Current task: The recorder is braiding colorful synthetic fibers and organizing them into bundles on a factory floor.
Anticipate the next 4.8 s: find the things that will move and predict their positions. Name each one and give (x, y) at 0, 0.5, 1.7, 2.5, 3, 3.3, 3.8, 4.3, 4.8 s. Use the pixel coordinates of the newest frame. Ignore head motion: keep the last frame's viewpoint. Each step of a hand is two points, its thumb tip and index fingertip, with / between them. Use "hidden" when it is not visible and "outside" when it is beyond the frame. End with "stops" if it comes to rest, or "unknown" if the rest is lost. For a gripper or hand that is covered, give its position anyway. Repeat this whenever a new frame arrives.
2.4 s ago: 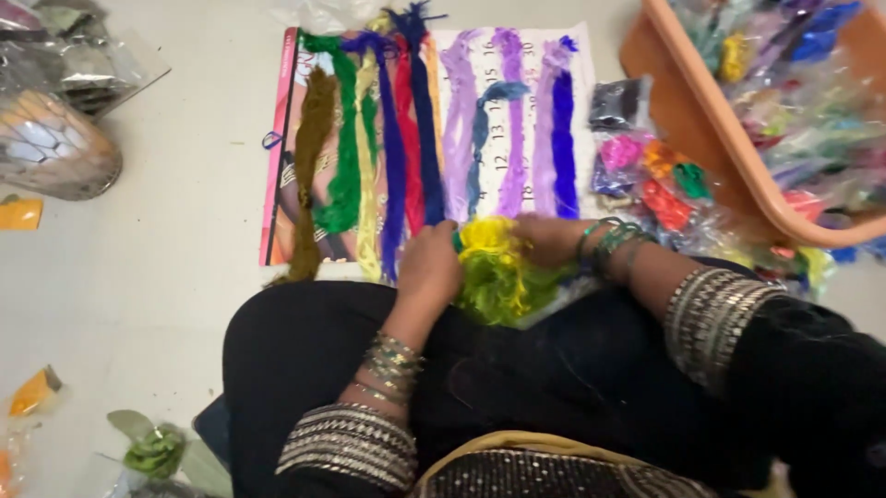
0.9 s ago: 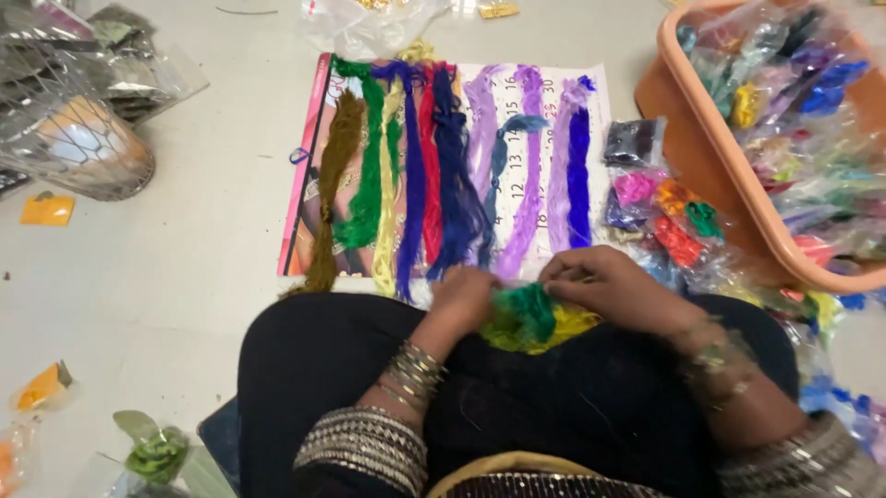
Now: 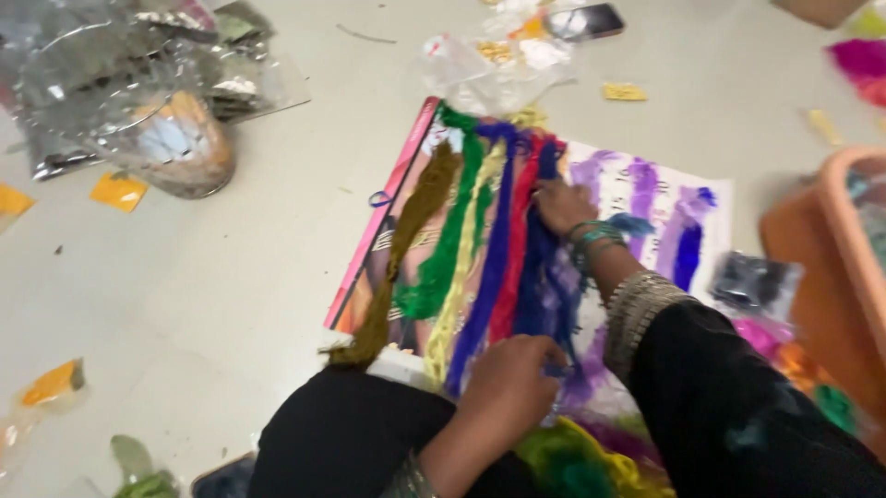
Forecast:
navy blue fiber skein: (550, 249) (567, 285) (531, 219) (548, 218) stops
tangled teal green fibers: (579, 477) (579, 477) (579, 477) (579, 477) (621, 467) (603, 483) outside (668, 411) (599, 395)
lime green fiber bundle: (556, 451) (556, 451) (556, 451) (556, 451) (654, 464) (592, 418) (603, 476) (571, 446) (571, 446)
bright yellow fiber bundle: (630, 477) (630, 477) (630, 477) outside hidden hidden hidden (618, 492) (618, 492)
left hand: (544, 377)/(552, 360) (557, 327)/(510, 260) (523, 334)/(496, 335) (525, 381)/(548, 369) outside/(654, 492) (625, 486)/(633, 449) (586, 487)/(598, 455) (645, 445)/(646, 444) (591, 385)/(590, 399)
right hand: (537, 190)/(536, 183) (683, 230)/(628, 183) (640, 172)/(645, 153) (601, 474)/(607, 465) outside outside/(647, 497) outside/(781, 474) (782, 436)/(681, 380) (673, 440)/(655, 394)

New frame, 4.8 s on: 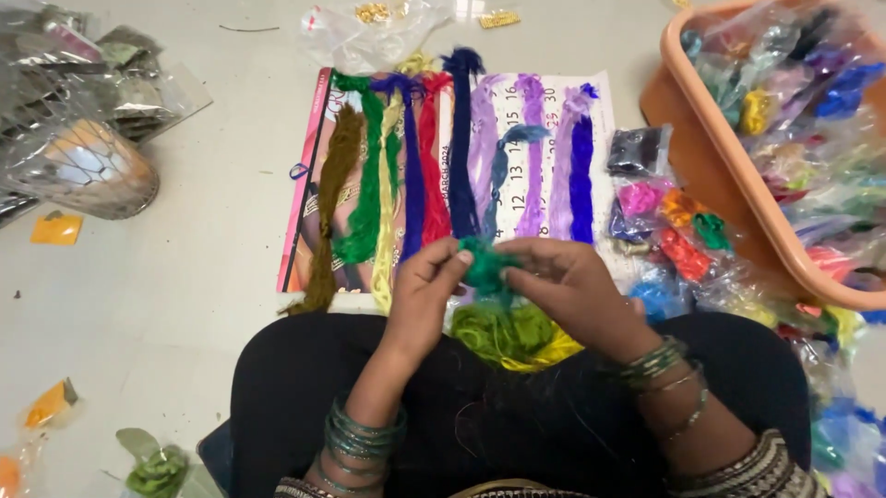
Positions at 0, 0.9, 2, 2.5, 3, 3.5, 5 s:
left hand: (463, 253)/(467, 266) (435, 255)/(444, 259) (456, 274)/(469, 253) (473, 271)/(467, 257) (461, 273)/(477, 272) (445, 261)/(448, 256) (434, 261)/(425, 247)
right hand: (521, 270)/(506, 243) (488, 283)/(483, 263) (498, 279)/(489, 251) (497, 285)/(491, 258) (512, 259)/(493, 256) (520, 256)/(500, 269) (551, 225)/(547, 247)

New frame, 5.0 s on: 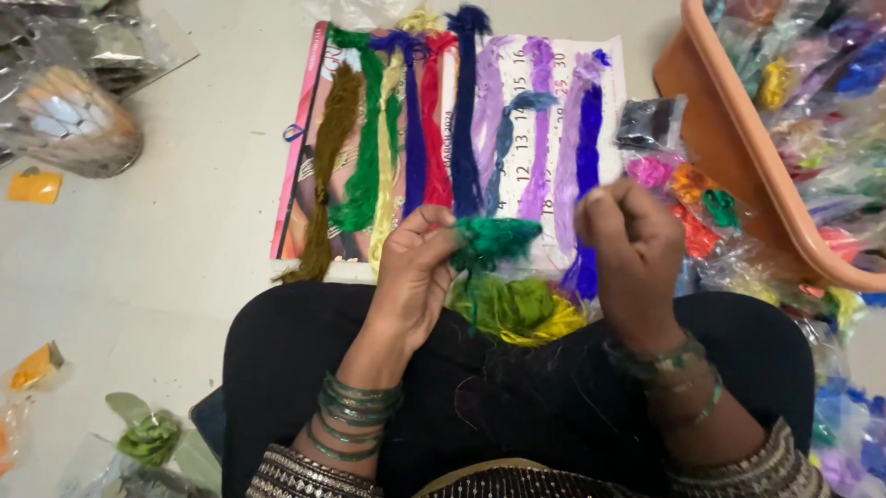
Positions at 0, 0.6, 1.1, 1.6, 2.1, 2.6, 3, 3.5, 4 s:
tangled teal green fibers: (490, 241) (496, 236) (445, 220) (457, 202) (452, 264) (420, 346) (383, 359) (533, 195) (471, 176)
left hand: (462, 233)/(453, 218) (468, 235)/(481, 215) (411, 205)/(420, 202) (356, 190)/(376, 188) (382, 230)/(403, 230) (346, 351)/(372, 348) (257, 347)/(281, 351) (372, 196)/(391, 203) (361, 153)/(384, 147)
right hand: (589, 200)/(582, 224) (520, 254)/(513, 227) (520, 261)/(508, 245) (598, 208)/(585, 194) (617, 253)/(599, 235) (644, 289)/(624, 288) (602, 354)/(589, 347) (767, 141)/(738, 162) (619, 149)/(621, 163)

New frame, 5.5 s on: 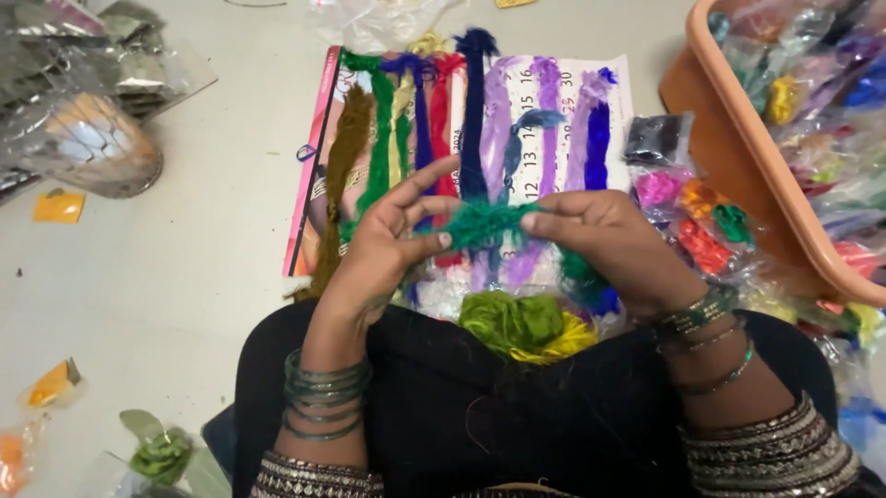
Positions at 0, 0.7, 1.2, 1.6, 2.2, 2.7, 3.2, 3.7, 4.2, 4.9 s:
tangled teal green fibers: (491, 223) (537, 268) (476, 233) (489, 246) (546, 238) (540, 211) (514, 225) (562, 203) (541, 219) (474, 236)
left hand: (451, 244)/(451, 159) (509, 266)/(516, 254) (444, 206)/(455, 205) (485, 235)/(480, 208) (503, 256)/(503, 195) (459, 219)/(466, 232) (448, 208)/(458, 213) (463, 247)/(466, 234) (491, 241)/(502, 204) (435, 190)/(435, 198)
right hand: (527, 229)/(514, 233) (551, 197)/(527, 198) (613, 191)/(625, 160) (515, 228)/(502, 227) (559, 185)/(534, 188) (612, 160)/(597, 167) (566, 209)/(551, 211) (599, 157)/(567, 160) (559, 175)/(529, 169) (515, 289)/(510, 283)

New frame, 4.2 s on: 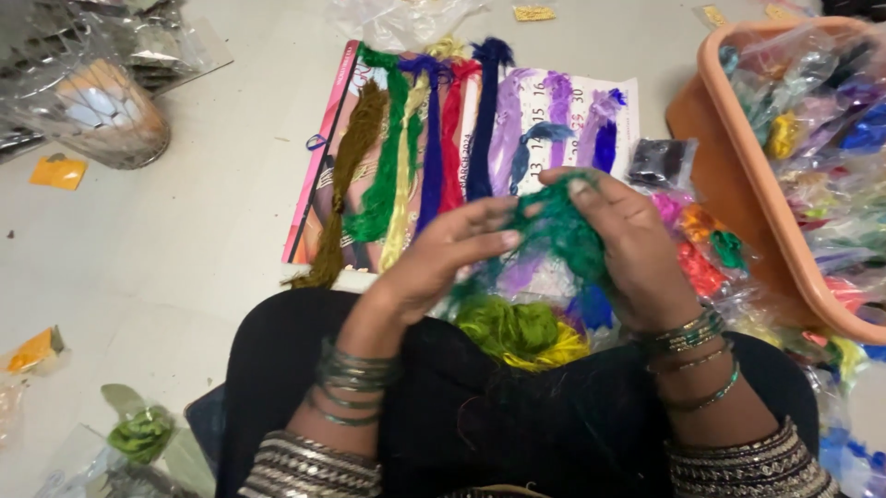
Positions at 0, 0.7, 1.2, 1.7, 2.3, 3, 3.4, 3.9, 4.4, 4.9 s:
tangled teal green fibers: (556, 227) (489, 240) (488, 271) (531, 222) (513, 251) (516, 203) (494, 221) (533, 215) (486, 220) (546, 251)
left hand: (506, 245)/(518, 210) (456, 191)/(454, 199) (489, 217)/(500, 165) (484, 231)/(498, 228) (464, 204)/(493, 209) (449, 189)/(468, 200) (428, 186)/(443, 200) (455, 192)/(473, 213) (390, 175)/(403, 182) (494, 274)/(502, 282)
right hand: (579, 185)/(549, 177) (525, 294)/(519, 288) (538, 231)/(527, 226) (572, 193)/(545, 194) (563, 195)/(540, 192) (565, 180)/(548, 180) (577, 218)/(563, 225) (621, 181)/(613, 197) (572, 237)/(563, 240) (614, 199)/(584, 189)

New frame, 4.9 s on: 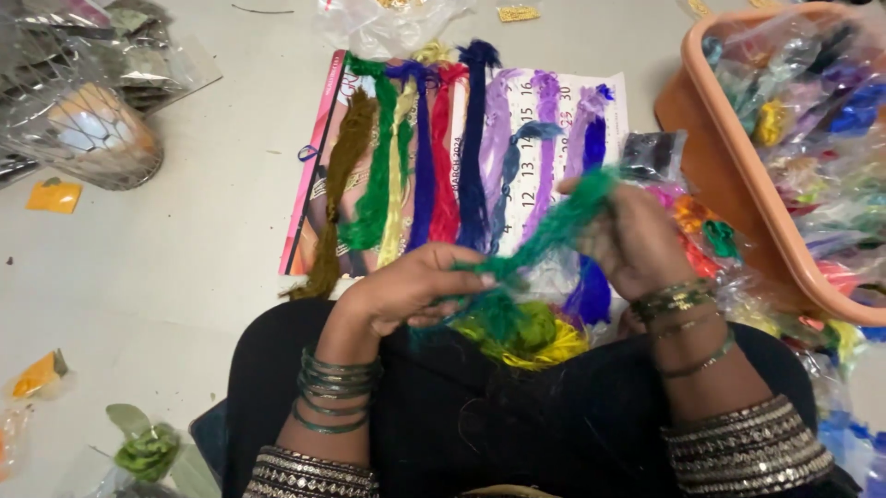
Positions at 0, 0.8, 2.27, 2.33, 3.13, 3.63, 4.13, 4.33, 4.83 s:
tangled teal green fibers: (533, 252) (461, 234) (498, 356) (503, 356) outside outside outside outside outside
left hand: (483, 276)/(491, 284) (428, 215)/(454, 188) (376, 293)/(390, 268) (385, 294)/(399, 270) (524, 325)/(520, 291) (439, 268)/(456, 264) (383, 269)/(397, 272) (401, 258)/(413, 265) (350, 259)/(361, 262)
right hand: (597, 197)/(568, 189) (443, 319)/(430, 300) (770, 315)/(754, 295) (776, 317)/(754, 297) outside unknown

